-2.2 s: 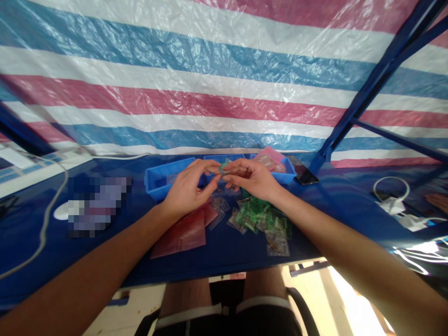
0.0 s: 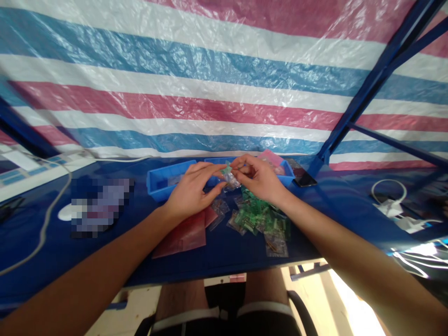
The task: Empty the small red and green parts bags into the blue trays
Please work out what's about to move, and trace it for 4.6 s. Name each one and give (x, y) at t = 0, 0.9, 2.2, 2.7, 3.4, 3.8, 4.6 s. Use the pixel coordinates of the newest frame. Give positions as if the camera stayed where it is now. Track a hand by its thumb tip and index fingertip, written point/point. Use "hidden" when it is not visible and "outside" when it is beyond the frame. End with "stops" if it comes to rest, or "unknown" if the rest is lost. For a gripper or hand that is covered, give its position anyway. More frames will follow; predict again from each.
small clear parts bag: (230, 178) (229, 175) (228, 180) (222, 177) (228, 176) (223, 174) (203, 170)
left hand: (224, 185)/(228, 167) (221, 182)/(229, 175) (222, 183)/(231, 171) (222, 182)/(225, 172) (222, 183)/(227, 178) (220, 181)/(222, 178) (202, 173)/(207, 165)
right hand: (233, 173)/(232, 169) (230, 177)/(226, 162) (229, 176)/(232, 181) (226, 183)/(225, 176) (229, 176)/(225, 170) (226, 179)/(224, 180) (225, 181)/(223, 178)

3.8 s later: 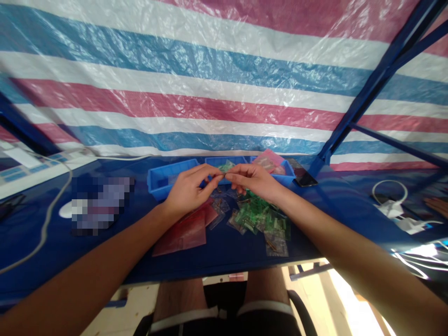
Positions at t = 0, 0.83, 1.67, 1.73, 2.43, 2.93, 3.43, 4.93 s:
small clear parts bag: (224, 174) (203, 169) hidden hidden hidden hidden hidden hidden
left hand: (221, 180)/(223, 178) (202, 172)/(207, 164) (204, 170)/(203, 171) (208, 175)/(208, 175) (218, 187)/(225, 165) (219, 187)/(227, 166) (220, 186)/(229, 178) (227, 191)/(231, 172)
right hand: (227, 179)/(225, 180) (226, 181)/(224, 178) (224, 203)/(218, 194) (226, 202)/(220, 194) (232, 181)/(225, 174) (227, 182)/(223, 172) (227, 178)/(228, 166) (231, 173)/(233, 166)

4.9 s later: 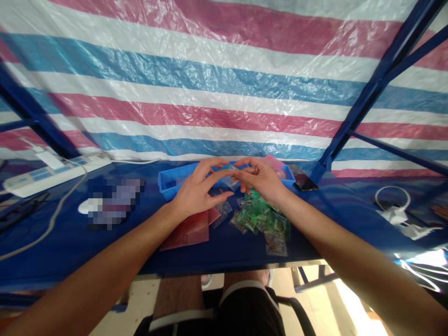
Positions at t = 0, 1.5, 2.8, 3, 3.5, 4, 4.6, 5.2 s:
small clear parts bag: (231, 179) (233, 168) hidden hidden hidden hidden hidden hidden
small clear parts bag: hidden (220, 193) (220, 193) (220, 193) (226, 186) (233, 179) (230, 177) (231, 181)
left hand: (230, 191)/(234, 173) (227, 180)/(233, 173) (195, 165)/(202, 163) (195, 167)/(201, 165) (220, 184)/(226, 167) (225, 186)/(233, 183) (229, 187)/(233, 170) (225, 183)/(230, 177)
right hand: (233, 173)/(236, 168) (236, 170)/(234, 167) (232, 180)/(231, 181) (227, 201)/(223, 203) (231, 186)/(229, 185) (234, 177)/(235, 174) (234, 178)/(236, 172) (232, 179)/(232, 178)

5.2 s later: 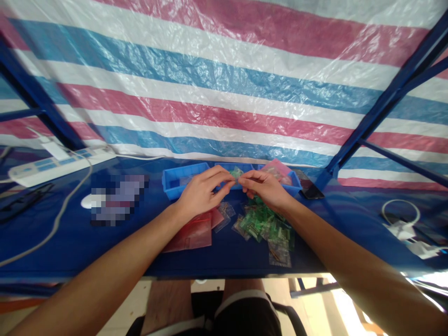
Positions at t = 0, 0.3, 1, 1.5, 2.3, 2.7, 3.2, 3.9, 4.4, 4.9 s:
small red parts bag: (196, 209) (196, 209) (196, 209) (196, 209) (229, 201) (234, 199) (233, 198) (229, 184) stops
left hand: (232, 186)/(236, 181) (236, 192)/(243, 175) (230, 185)/(239, 176) (206, 164)/(198, 169) (225, 183)/(228, 179) (218, 191)/(236, 183) (230, 192)/(235, 176) (227, 180)/(227, 161) (239, 196)/(235, 183) (229, 181)/(233, 177)
right hand: (239, 183)/(239, 181) (242, 180)/(241, 175) (240, 180)/(238, 185) (229, 207)/(224, 203) (238, 183)/(236, 185) (245, 174)/(242, 185) (244, 174)/(248, 185) (237, 185)/(240, 178) (240, 182)/(239, 179) (238, 183)/(244, 167)

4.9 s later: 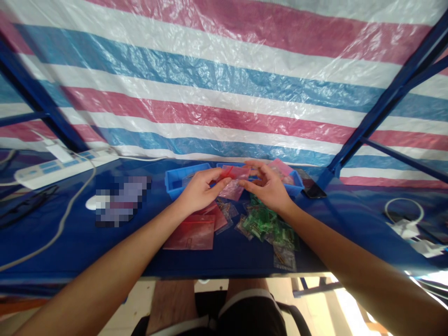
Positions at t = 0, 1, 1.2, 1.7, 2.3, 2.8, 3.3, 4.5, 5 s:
small red parts bag: (233, 182) (235, 180) (238, 181) (297, 141) (288, 167) (287, 171) (279, 173) stops
left hand: (232, 181)/(236, 177) (229, 181)/(231, 160) (232, 184)/(232, 158) (230, 187)/(238, 167) (230, 189)/(239, 171) (231, 190)/(240, 173) (231, 191)/(240, 176) (231, 192)/(242, 178) (232, 193)/(242, 179)
right hand: (241, 183)/(246, 167) (243, 179)/(248, 161) (242, 180)/(244, 167) (294, 134)/(294, 133) (276, 166)/(277, 165) (280, 164)/(279, 163) (274, 163)/(274, 160) (278, 180)/(271, 182) (280, 188)/(273, 185)

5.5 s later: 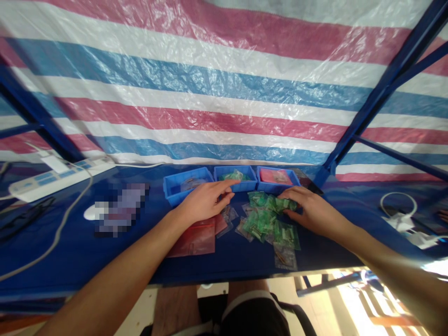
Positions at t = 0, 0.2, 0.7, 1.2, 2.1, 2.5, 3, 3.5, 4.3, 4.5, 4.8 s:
small green parts bag: (285, 204) (281, 190) (237, 188) (239, 185) (243, 188) (238, 183) (241, 187) (240, 184) (236, 176) stops
left hand: (232, 196)/(242, 182) (233, 195)/(242, 181) (232, 191)/(239, 186) (239, 198)/(243, 174) (243, 203)/(246, 180) (234, 190)/(240, 179) (239, 196)/(246, 184) (237, 193)/(241, 172) (236, 192)/(242, 189) (243, 211)/(250, 205) (248, 218)/(258, 216)
right hand: (287, 210)/(277, 201) (277, 196)/(270, 187) (238, 192)/(230, 179) (243, 191)/(250, 198) (248, 186)/(246, 181) (246, 189)/(242, 189) (249, 183)/(252, 192) (243, 193)/(244, 180) (246, 188)/(243, 180) (247, 186)/(244, 182) (250, 183)/(246, 181)

